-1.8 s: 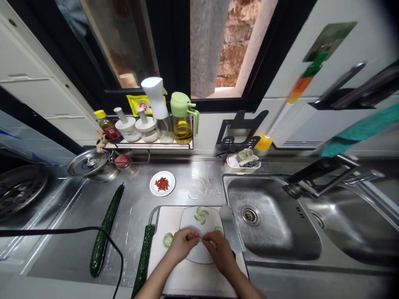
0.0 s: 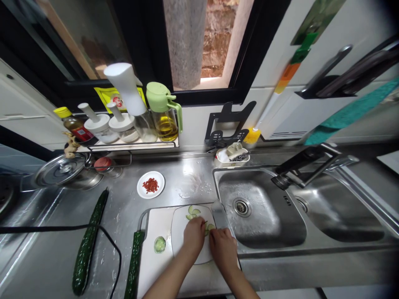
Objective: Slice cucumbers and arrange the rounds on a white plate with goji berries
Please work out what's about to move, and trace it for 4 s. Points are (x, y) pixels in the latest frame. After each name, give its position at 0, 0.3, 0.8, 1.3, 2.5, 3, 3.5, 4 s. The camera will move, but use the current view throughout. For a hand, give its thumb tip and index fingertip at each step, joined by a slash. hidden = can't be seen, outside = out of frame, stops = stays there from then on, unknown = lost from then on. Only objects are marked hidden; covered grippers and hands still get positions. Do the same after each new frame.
thin cucumber slice: hidden hidden hidden (150, 250) (155, 281) (179, 264) (181, 260) (180, 260)
left hand: (202, 225)/(205, 226) (203, 224)/(204, 223) (199, 223)/(202, 226) (157, 241)/(156, 232) (184, 241)/(183, 241) (193, 238)/(189, 235) (190, 242)/(190, 239) (187, 242)/(191, 242)
right hand: (213, 234)/(211, 236) (213, 234)/(211, 236) (214, 236)/(212, 238) (207, 246)/(204, 248) (189, 239)/(186, 240) (197, 242)/(195, 244) (199, 244)/(195, 246) (202, 249)/(198, 249)

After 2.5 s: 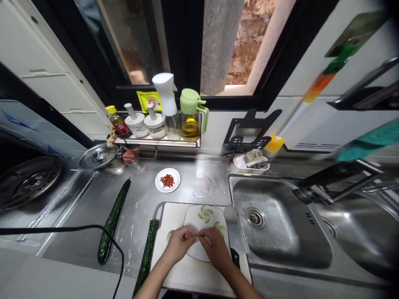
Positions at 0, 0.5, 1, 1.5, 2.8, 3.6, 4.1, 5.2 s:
thin cucumber slice: (197, 237) (205, 238) (204, 240) (204, 244) (204, 251) stops
thin cucumber slice: hidden hidden hidden hidden hidden (173, 236) (172, 236) (200, 241)
left hand: (197, 237)/(196, 237) (205, 236)/(201, 233) (201, 240)/(202, 237) (198, 239)/(202, 241) (200, 240)/(203, 243) (169, 234)/(170, 227) (166, 238)/(169, 238) (195, 228)/(197, 237)
right hand: (201, 237)/(198, 237) (209, 240)/(207, 242) (211, 243)/(206, 245) (212, 249)/(209, 248) (212, 266)/(205, 258) (211, 261)/(206, 254) (209, 261)/(203, 255) (203, 238)/(203, 241)

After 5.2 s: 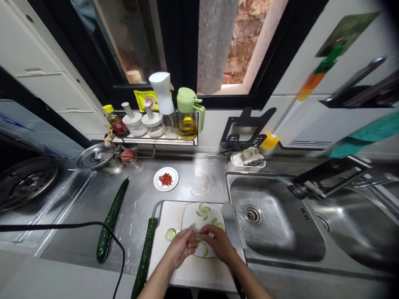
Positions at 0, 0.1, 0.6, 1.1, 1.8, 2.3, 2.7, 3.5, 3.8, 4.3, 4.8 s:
thin cucumber slice: (198, 237) (199, 237) (200, 237) (201, 239) (201, 242) (202, 242) (198, 245) stops
thin cucumber slice: hidden hidden hidden hidden hidden hidden (172, 234) (171, 233) (171, 233) (189, 239) (194, 242)
left hand: (194, 225)/(195, 233) (194, 225)/(197, 235) (198, 234)/(197, 232) (194, 243)/(197, 245) (194, 245)/(199, 248) (195, 244)/(198, 246) (173, 233)/(174, 230) (165, 238)/(168, 237) (166, 236)/(169, 236) (190, 242)/(188, 244) (189, 231)/(195, 243)
right hand: (201, 234)/(201, 237) (202, 235)/(201, 237) (208, 234)/(204, 235) (208, 236)/(207, 239) (206, 235)/(206, 239) (207, 237)/(206, 239) (208, 239)/(208, 242) (210, 244)/(207, 246) (211, 247)/(209, 249) (195, 242)/(188, 236) (198, 243)/(197, 245)

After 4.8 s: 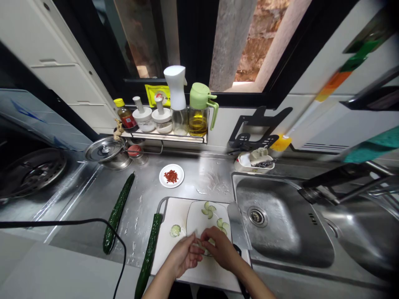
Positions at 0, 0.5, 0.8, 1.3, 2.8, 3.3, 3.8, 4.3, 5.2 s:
thin cucumber slice: (199, 240) (200, 236) (196, 230) (193, 226) (196, 222) stops
thin cucumber slice: (176, 230) (176, 230) (176, 230) (176, 230) (176, 230) (176, 230) (177, 230) (188, 228) (195, 217)
left hand: (195, 229)/(200, 241) (198, 235)/(196, 229) (193, 230)/(192, 229) (186, 225)/(190, 227) (191, 235)/(196, 227) (172, 231)/(172, 226) (173, 231)/(174, 229) (186, 227)/(186, 228) (196, 216)/(193, 211)
right hand: (204, 241)/(203, 243) (206, 236)/(204, 237) (204, 226)/(202, 229) (198, 220)/(198, 223) (202, 231)/(199, 222) (202, 232)/(199, 223) (202, 233)/(199, 227) (196, 227)/(191, 222) (204, 221)/(203, 222)

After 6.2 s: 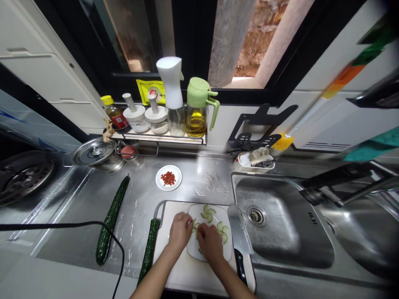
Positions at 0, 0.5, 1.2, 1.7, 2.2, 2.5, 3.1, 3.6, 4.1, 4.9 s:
small white dish of goji berries: (168, 178) (168, 178) (168, 178) (169, 182) (170, 185) (171, 203) stops
red goji berry: hidden hidden hidden hidden hidden hidden hidden hidden (178, 210) (195, 227)
right hand: (201, 231)/(199, 231) (199, 231)/(198, 233) (200, 233)/(198, 235) (203, 234)/(200, 236) (207, 234)/(204, 235) (205, 232)/(202, 234) (205, 236)/(202, 238) (205, 237)/(202, 239) (207, 236)/(204, 238) (199, 225)/(197, 231)

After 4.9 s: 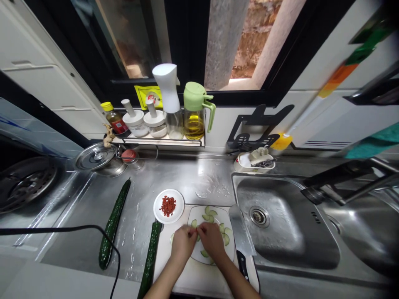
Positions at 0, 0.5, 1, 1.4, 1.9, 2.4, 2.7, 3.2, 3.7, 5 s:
left hand: (193, 232)/(196, 236) (192, 231)/(195, 236) (193, 230)/(194, 236) (191, 232)/(194, 235) (192, 232)/(194, 234) (191, 230)/(194, 235) (191, 231)/(194, 235) (189, 230)/(191, 233) (166, 216)/(168, 215) (207, 215)/(209, 216)
right hand: (201, 227)/(199, 233) (201, 226)/(199, 232) (201, 228)/(198, 230) (201, 227)/(198, 231) (199, 227)/(197, 230) (201, 229)/(198, 230) (201, 228)/(197, 230) (202, 228)/(199, 229) (204, 229)/(200, 231) (217, 222)/(211, 216)

